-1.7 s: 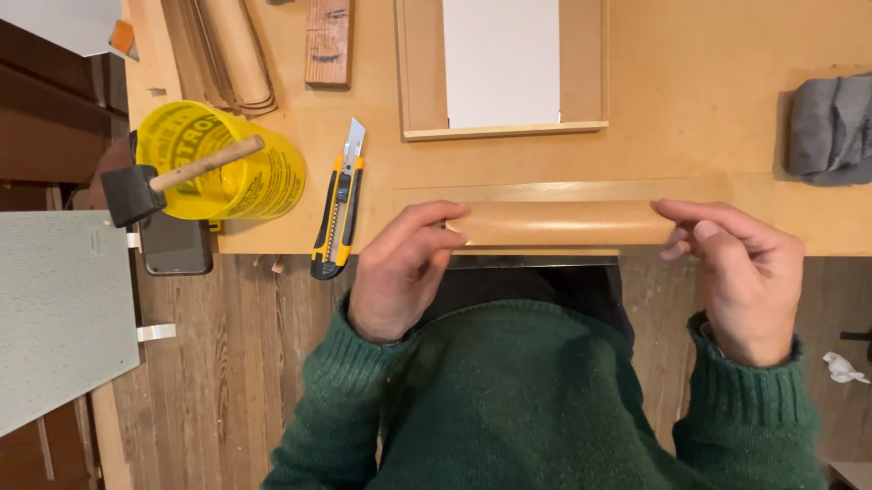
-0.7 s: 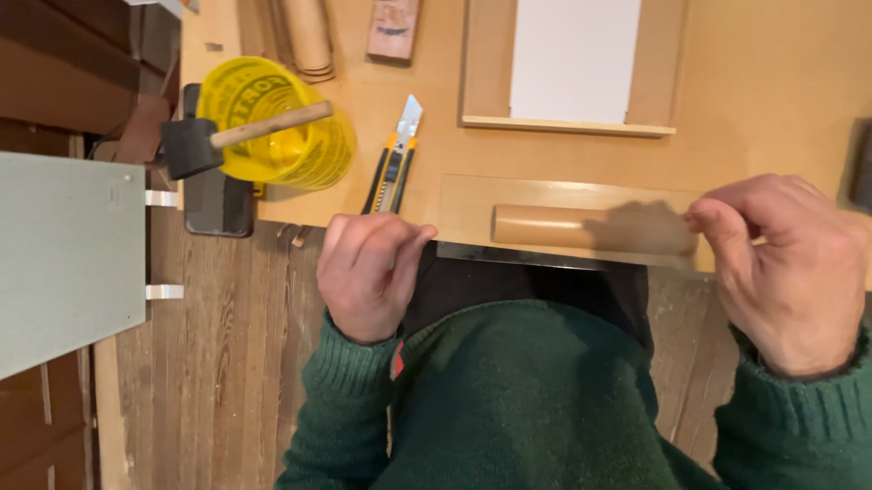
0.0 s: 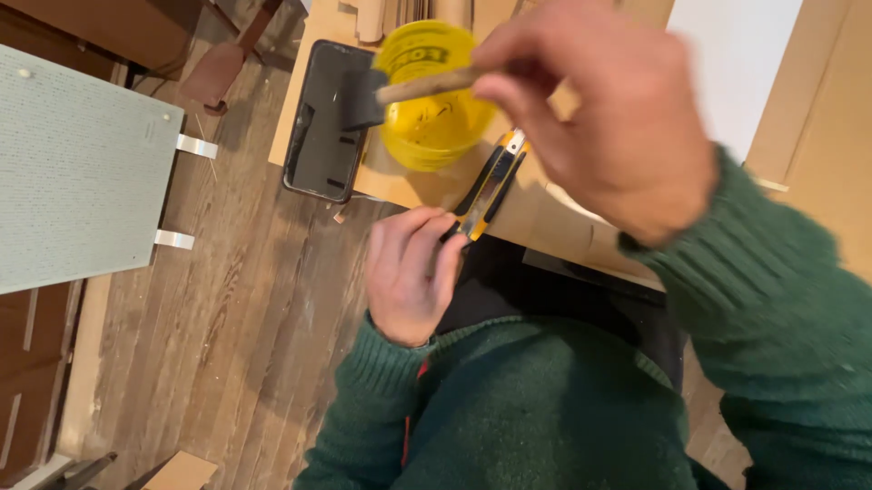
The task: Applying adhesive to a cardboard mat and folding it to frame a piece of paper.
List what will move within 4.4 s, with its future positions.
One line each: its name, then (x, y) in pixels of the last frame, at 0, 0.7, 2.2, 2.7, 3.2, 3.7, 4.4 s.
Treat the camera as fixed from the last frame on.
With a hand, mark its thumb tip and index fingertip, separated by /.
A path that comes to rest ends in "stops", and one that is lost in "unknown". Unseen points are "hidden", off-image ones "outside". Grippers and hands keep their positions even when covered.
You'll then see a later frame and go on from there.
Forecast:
black foam brush with wooden handle: (429, 86) (455, 16) hidden (685, 287) (860, 321) outside (751, 311)
yellow and black utility knife: (490, 186) (497, 177) (540, 259) (544, 261) (550, 261) stops
left hand: (455, 235)/(444, 218) (473, 225)/(453, 194) (517, 304)/(560, 255) (526, 311)/(569, 256) (530, 306)/(570, 257) (530, 306)/(576, 255) (527, 299)/(569, 251)
right hand: (478, 84)/(493, 60) (459, 32)/(481, 19) unknown

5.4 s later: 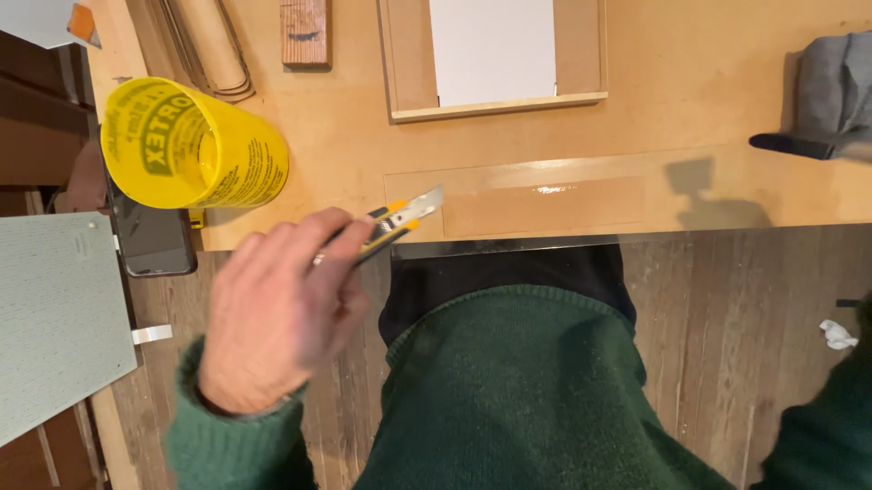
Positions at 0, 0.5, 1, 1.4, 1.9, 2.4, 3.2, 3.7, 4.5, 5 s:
black foam brush with wooden handle: (536, 189) (498, 179) (452, 206) (443, 210) (453, 199) (445, 177) (571, 187) (641, 200) (372, 157) (162, 158)
yellow and black utility knife: (371, 234) (563, 256) (558, 252) (560, 252) (559, 251) (550, 251) (429, 254) (433, 257) (343, 202) (333, 191)
left hand: (350, 283)/(368, 225) (549, 301)/(549, 251) (543, 300)/(542, 261) (542, 301)/(543, 264) (543, 300)/(540, 260) (541, 305)/(537, 255) (419, 302)/(415, 250) (414, 304)/(421, 250) (351, 246)/(324, 203) (345, 240)/(311, 193)

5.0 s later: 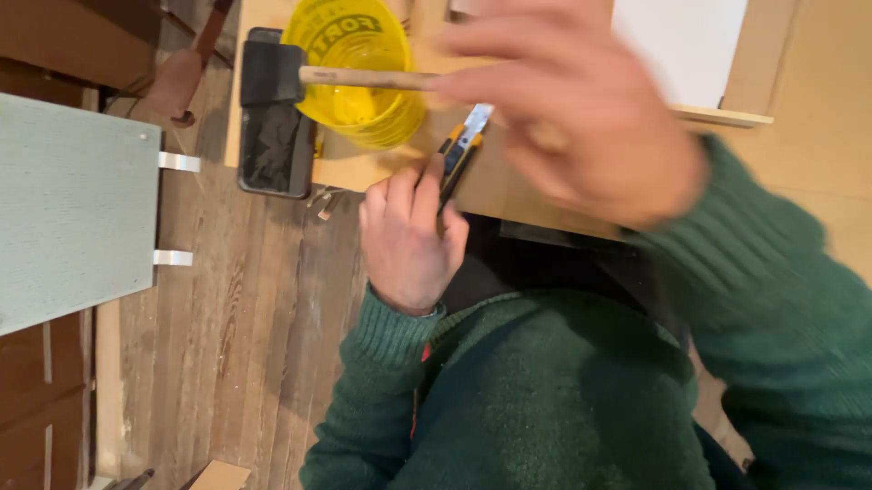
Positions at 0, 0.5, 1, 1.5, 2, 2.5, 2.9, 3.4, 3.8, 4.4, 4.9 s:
brown paper tape strip: (679, 234) (679, 234) (702, 246) (724, 247) (734, 194) (735, 178) (804, 234) (794, 182) (703, 118) (671, 113) (671, 111)
black foam brush with wooden handle: (341, 78) (348, 98) stops
left hand: (447, 210)/(435, 155) (504, 219)/(513, 195) (676, 267)/(689, 221) (650, 244)/(683, 191) (709, 231)/(693, 158) (681, 210)/(689, 102) (750, 223)/(752, 201) (690, 163)/(685, 150) (574, 78)/(560, 78) (558, 85)/(545, 84) (558, 86)/(543, 85)
right hand: (523, 106)/(466, 77) outside/(803, 278) (814, 286)/(735, 271) (803, 288)/(799, 245) (728, 269)/(755, 232) (774, 261)/(796, 247) (780, 264)/(811, 240) (830, 208)/(858, 203) (793, 151)/(805, 138) (769, 137)/(772, 134) (767, 134)/(772, 132)

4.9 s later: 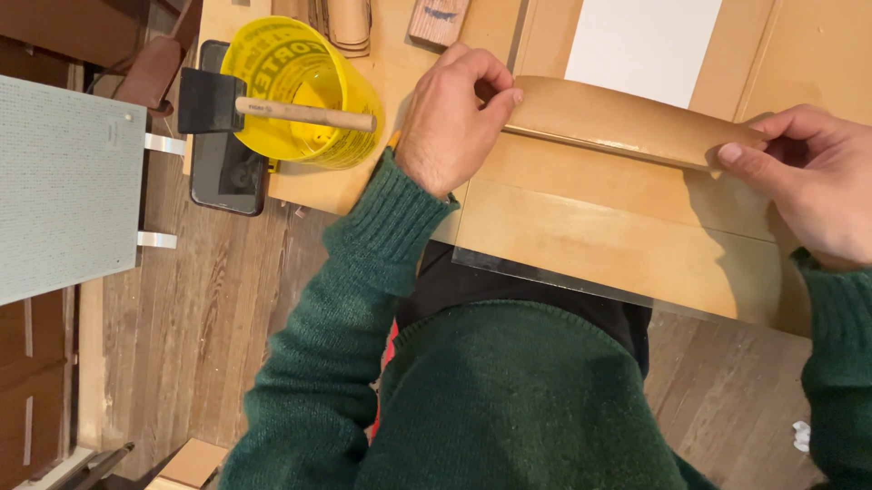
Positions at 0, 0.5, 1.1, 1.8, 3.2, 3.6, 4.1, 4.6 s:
left hand: (514, 92)/(499, 89) (511, 94)/(496, 91) (511, 95)/(496, 92) (508, 98)/(511, 76) (507, 109)/(514, 79) stops

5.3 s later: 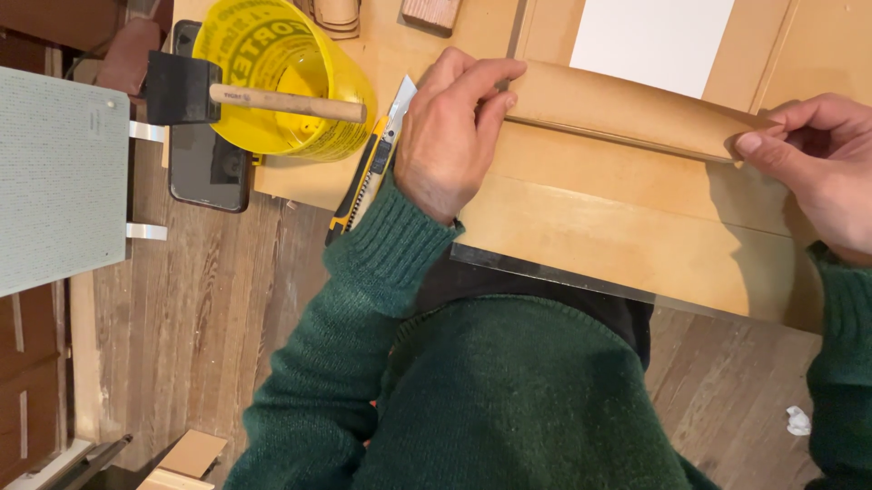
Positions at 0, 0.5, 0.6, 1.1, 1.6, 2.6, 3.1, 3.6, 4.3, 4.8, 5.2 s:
brown paper tape strip: (636, 113) (632, 113) (627, 115) (629, 111) (616, 113) stops
left hand: (506, 97)/(516, 66) (506, 97)/(516, 62) (505, 97)/(517, 61) (604, 215)/(609, 121) (604, 215)/(582, 120) (702, 266)/(709, 174) (699, 266)/(705, 175) (695, 267)/(706, 176) (680, 386)/(667, 350) (536, 321)/(507, 318) (509, 283)/(483, 294)
right hand: (748, 137)/(761, 131) (746, 139)/(758, 135) (742, 140)/(755, 135) (743, 137)/(753, 138) (737, 142)/(744, 135) (737, 158)/(752, 146) (746, 156)/(759, 139) (745, 145)/(752, 140) (745, 151)/(797, 137) (755, 139)/(822, 126) (745, 125)/(812, 114)

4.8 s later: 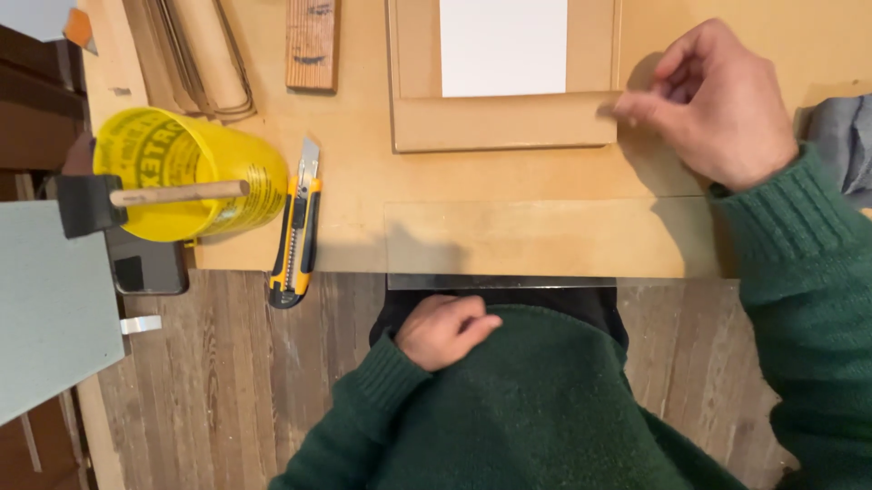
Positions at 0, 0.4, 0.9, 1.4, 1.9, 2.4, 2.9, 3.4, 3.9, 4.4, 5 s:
left hand: (495, 324)/(471, 328) (474, 294)/(455, 311) (467, 291)/(448, 307) (465, 292)/(449, 307) (470, 305)/(454, 315) (510, 451)/(494, 292) (469, 467)/(491, 301) (393, 430)/(429, 172) (503, 323)/(542, 157) (381, 145)/(371, 149) (376, 151)/(368, 158)
right hand: (619, 107)/(670, 80) (605, 98)/(658, 73) (608, 151)/(658, 77) (439, 155)/(459, 76) (602, 151)/(636, 94) (500, 403)/(493, 289) (813, 415)/(768, 115) (582, 319)/(607, 159) (511, 319)/(520, 251) (598, 164)/(614, 153) (506, 145)/(515, 131)

